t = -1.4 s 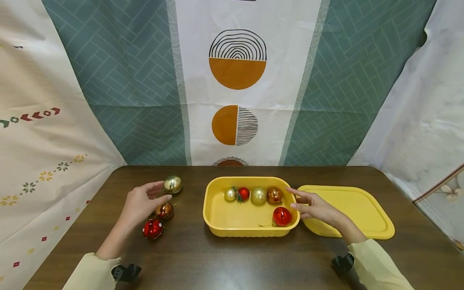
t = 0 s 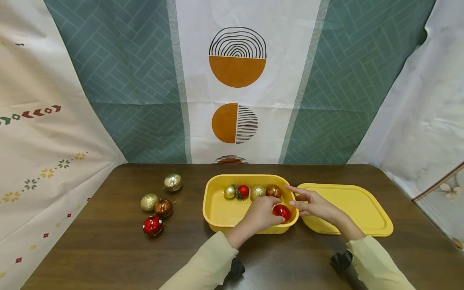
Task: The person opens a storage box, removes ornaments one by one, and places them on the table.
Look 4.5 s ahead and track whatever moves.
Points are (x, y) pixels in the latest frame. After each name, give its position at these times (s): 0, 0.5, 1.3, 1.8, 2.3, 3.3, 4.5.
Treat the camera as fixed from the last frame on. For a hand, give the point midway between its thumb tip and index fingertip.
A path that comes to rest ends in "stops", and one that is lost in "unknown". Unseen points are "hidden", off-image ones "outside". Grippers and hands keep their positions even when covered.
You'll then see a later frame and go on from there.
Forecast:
large shiny red ornament: (282, 214) (281, 213) (279, 213) (259, 201) (212, 196) (179, 220) (180, 225)
left hand: (281, 211) (281, 214) (279, 212) (259, 200) (209, 195) (176, 221) (178, 224)

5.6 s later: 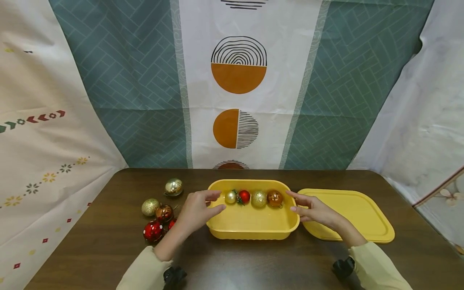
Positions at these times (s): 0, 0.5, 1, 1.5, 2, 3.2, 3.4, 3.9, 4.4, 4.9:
gold glitter ornament: (259, 199) (259, 199) (259, 199) (259, 200) (260, 202) (236, 189) (221, 184) (166, 179) (151, 188) (154, 191)
left hand: (221, 201) (256, 196) (264, 196) (257, 201) (259, 200) (234, 185) (217, 182) (160, 177) (146, 185) (148, 191)

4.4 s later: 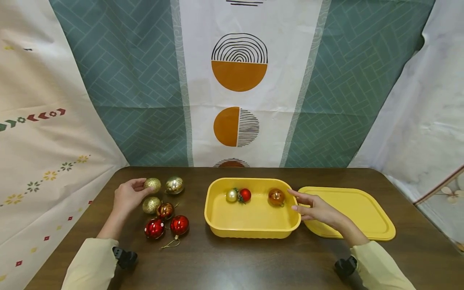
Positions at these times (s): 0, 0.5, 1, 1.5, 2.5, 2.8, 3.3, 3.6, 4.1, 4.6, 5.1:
left hand: (147, 184) (149, 189) (151, 190) (150, 190) (192, 184) (219, 189) (234, 189) (232, 191) (231, 199) (231, 199) (229, 192)

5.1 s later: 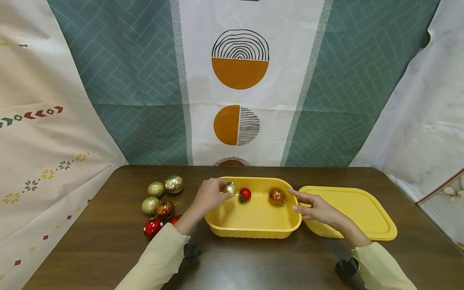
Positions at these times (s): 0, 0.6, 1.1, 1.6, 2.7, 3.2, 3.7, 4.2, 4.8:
small gold ornament: (229, 189) (179, 193) (139, 207) (129, 216) (129, 225) (138, 218) stops
left hand: (229, 191) (176, 193) (136, 207) (124, 218) (125, 226) (123, 224) (151, 199) (209, 185) (244, 188)

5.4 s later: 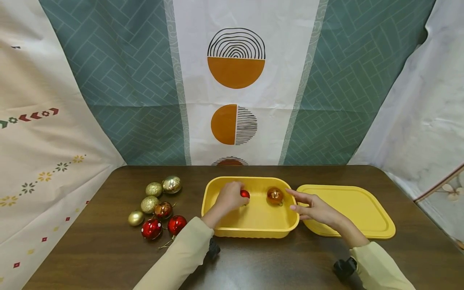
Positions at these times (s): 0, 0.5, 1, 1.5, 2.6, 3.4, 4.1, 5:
small red ornament with greenery: (244, 196) (244, 199) (236, 193) (212, 190) (188, 197) (191, 201) (188, 203) (188, 203)
left hand: (244, 197) (243, 202) (236, 192) (211, 188) (186, 195) (190, 198) (191, 191) (253, 190)

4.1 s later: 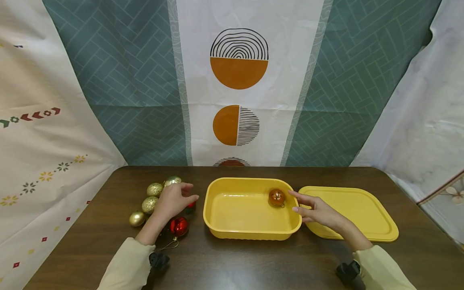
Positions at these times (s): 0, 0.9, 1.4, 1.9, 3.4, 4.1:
shiny copper ornament: (276, 197) (276, 197) (276, 197) (277, 199) (249, 192) (188, 200)
left hand: (193, 192) (255, 191) (277, 199) (278, 202) (248, 191) (185, 198)

